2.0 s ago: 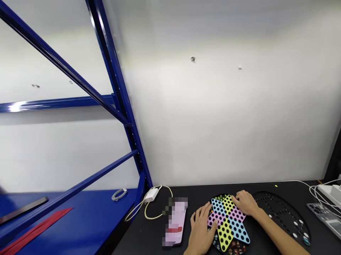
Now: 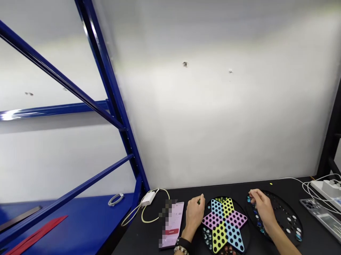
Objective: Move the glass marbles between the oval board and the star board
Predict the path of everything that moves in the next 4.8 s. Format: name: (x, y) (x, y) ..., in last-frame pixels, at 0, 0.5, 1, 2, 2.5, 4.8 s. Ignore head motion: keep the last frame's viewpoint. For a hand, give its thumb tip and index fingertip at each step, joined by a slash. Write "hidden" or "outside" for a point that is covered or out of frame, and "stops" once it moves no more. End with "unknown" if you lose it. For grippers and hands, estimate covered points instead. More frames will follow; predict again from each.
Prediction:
multicolored star game board: (224, 222) (224, 222) (224, 222) (221, 214) stops
handful of teal marbles: (199, 203) (234, 223) (257, 209) hidden hidden hidden
left hand: (202, 193)/(204, 209) (238, 218)/(238, 226) (217, 244)/(207, 231) (206, 209)/(207, 207) (205, 209)/(207, 207) (245, 229)/(248, 223)

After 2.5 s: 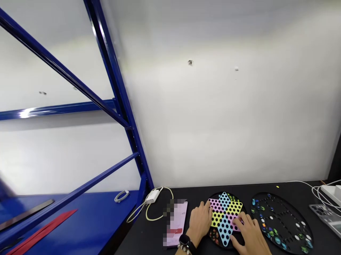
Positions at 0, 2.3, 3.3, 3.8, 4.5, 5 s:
handful of red-brown marbles: (214, 236) (214, 236) (202, 220) hidden hidden hidden
left hand: (208, 209)/(211, 207) (251, 233)/(253, 226) (198, 224)/(203, 212) (204, 213)/(204, 211) (204, 214)/(204, 224) (198, 204)/(203, 222)
right hand: (233, 233)/(233, 226) (246, 213)/(240, 223) (229, 245)/(226, 232) unknown

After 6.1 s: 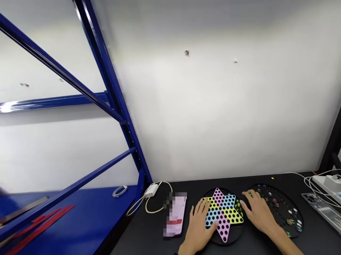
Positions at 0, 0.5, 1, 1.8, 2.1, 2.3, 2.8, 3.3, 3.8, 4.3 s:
handful of green marbles: (239, 206) (237, 207) (236, 208) (257, 200) hidden hidden hidden hidden hidden hidden
left hand: (217, 221)/(211, 201) (218, 221)/(211, 201) (217, 221)/(211, 201) (215, 220)/(210, 201) (221, 234)/(213, 203) (225, 246)/(221, 212) (216, 235)/(222, 218) (215, 236)/(221, 220) (217, 236)/(220, 217) (216, 236)/(221, 216)
right hand: (243, 200)/(243, 195) (236, 204)/(235, 201) (238, 203)/(238, 211) (254, 192)/(255, 201) (253, 201)/(255, 194) (236, 231)/(231, 212) (236, 234)/(231, 212) (236, 235)/(233, 217) stops

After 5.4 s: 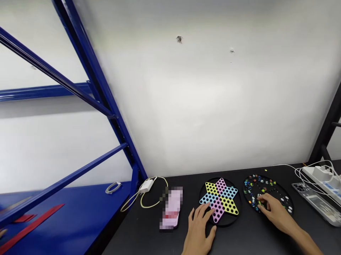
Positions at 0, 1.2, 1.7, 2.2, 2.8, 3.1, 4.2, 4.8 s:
right hand: (259, 205)/(257, 202) (264, 181)/(260, 184) (259, 197)/(259, 199) (246, 192)/(246, 192) (253, 181)/(255, 186) (251, 180)/(254, 185) (262, 170)/(263, 177) (259, 178)/(256, 176)

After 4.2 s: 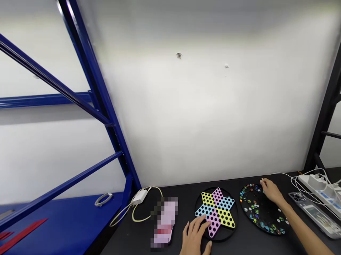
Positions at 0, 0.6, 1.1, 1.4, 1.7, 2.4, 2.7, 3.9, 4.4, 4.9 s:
handful of dark blue marbles: hidden hidden hidden hidden (256, 181) (221, 191) (223, 192) (226, 195) stops
right hand: (260, 179)/(261, 186) (257, 188)/(255, 186) unknown

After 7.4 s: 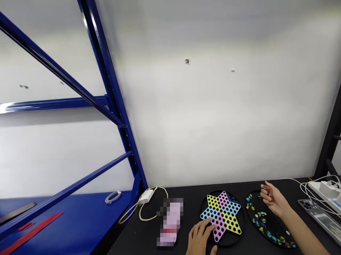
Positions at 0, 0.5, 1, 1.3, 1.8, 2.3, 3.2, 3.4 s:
small handful of dark marbles: (268, 194) (245, 200) hidden hidden hidden (238, 205) hidden hidden
right hand: (263, 182)/(263, 188) (244, 189)/(242, 193) (268, 197)/(273, 205) (278, 224)/(287, 230) (272, 203)/(276, 214) (233, 198)/(242, 207) (233, 218)/(228, 212) (236, 233)/(232, 209)

